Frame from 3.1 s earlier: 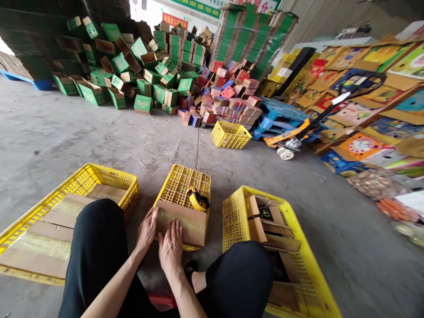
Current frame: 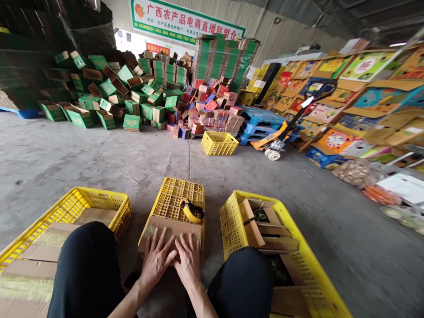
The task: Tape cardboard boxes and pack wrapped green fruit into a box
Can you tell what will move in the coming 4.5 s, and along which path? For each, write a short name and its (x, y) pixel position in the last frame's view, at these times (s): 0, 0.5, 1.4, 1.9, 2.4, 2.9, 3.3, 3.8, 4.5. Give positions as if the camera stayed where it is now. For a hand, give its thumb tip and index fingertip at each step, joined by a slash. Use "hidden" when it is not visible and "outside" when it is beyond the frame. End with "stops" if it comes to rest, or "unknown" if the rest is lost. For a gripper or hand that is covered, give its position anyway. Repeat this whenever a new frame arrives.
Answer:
left hand: (173, 251)/(175, 235) (181, 251)/(182, 236) (186, 257)/(187, 240) (186, 256)/(187, 239) (186, 256)/(187, 240) (185, 255)/(186, 238) (185, 248)/(186, 235) (172, 244)/(173, 230) (158, 239)/(156, 224)
right hand: (178, 255)/(176, 237) (188, 258)/(186, 240) (195, 261)/(191, 249) (197, 241)/(192, 243) (196, 232)/(192, 237) (198, 225)/(194, 233) (186, 232)/(194, 222) (189, 229)/(196, 222) (192, 232)/(199, 223)

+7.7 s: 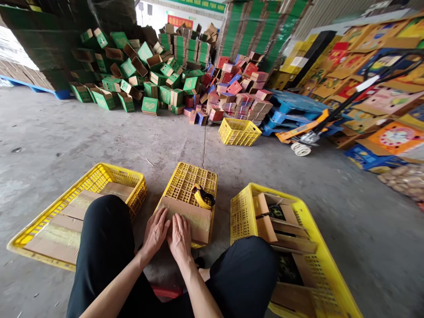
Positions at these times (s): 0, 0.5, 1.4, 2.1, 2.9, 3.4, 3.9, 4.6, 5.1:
left hand: (167, 222)/(168, 210) (162, 220)/(163, 212) (149, 214)/(154, 211) (160, 220)/(161, 211) (172, 227)/(173, 213) (189, 228)/(194, 221) stops
right hand: (172, 231)/(172, 215) (165, 225)/(167, 210) (159, 221)/(156, 208) (171, 243)/(173, 220) (187, 238)/(195, 221) (190, 238)/(199, 222) (193, 237)/(200, 221) (195, 241)/(202, 222) (205, 232)/(208, 221)

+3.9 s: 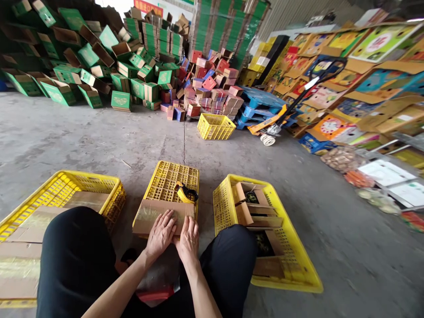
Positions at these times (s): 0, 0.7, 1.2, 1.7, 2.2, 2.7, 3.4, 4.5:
left hand: (174, 225)/(177, 217) (174, 226)/(178, 218) (174, 226)/(178, 217) (174, 226)/(178, 218) (174, 226)/(178, 217) (174, 225)/(178, 216) (175, 225)/(178, 215) (155, 221)/(155, 209)
right hand: (179, 233)/(185, 216) (181, 237)/(187, 217) (190, 226)/(193, 215) (192, 214)/(189, 217) (193, 209)/(187, 216) (196, 206)/(189, 213) (192, 218)/(193, 214) (190, 215)/(192, 214)

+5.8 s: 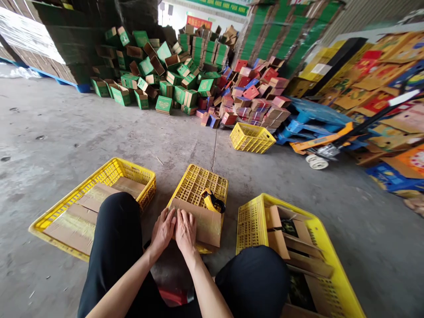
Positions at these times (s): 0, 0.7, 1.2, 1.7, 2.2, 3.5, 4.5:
taped brown cardboard box: (194, 223) (193, 226) (202, 221) (226, 233) (225, 235) (214, 228) (215, 222)
left hand: (173, 217)/(175, 209) (165, 213)/(171, 210) (193, 217)/(189, 201) (246, 273)/(249, 244) (216, 244)/(216, 224) (209, 232)/(211, 215) (201, 228)/(208, 219)
right hand: (180, 219)/(177, 208) (176, 231)/(174, 212) (189, 220)/(194, 204) (231, 247)/(244, 234) (227, 249)/(236, 237) (220, 241)/(215, 233) (210, 222)/(209, 208)

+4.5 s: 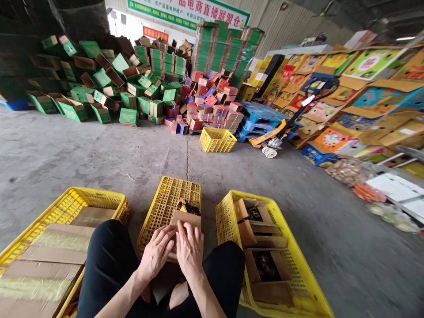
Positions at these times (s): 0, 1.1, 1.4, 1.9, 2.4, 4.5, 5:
taped brown cardboard box: (184, 231) (186, 237) (186, 235) (186, 234) (186, 235) (167, 236) (164, 239)
left hand: (171, 242)/(177, 230) (181, 242)/(186, 227) (188, 246)/(194, 236) (188, 244)/(194, 234) (188, 245)/(194, 236) (193, 269)/(184, 230) (192, 264)/(189, 238)
right hand: (179, 233)/(177, 220) (201, 229)/(203, 213) (200, 229)/(197, 216) (196, 222)/(196, 216) (201, 221)/(197, 216) (193, 242)/(190, 233) (191, 241)/(186, 238)

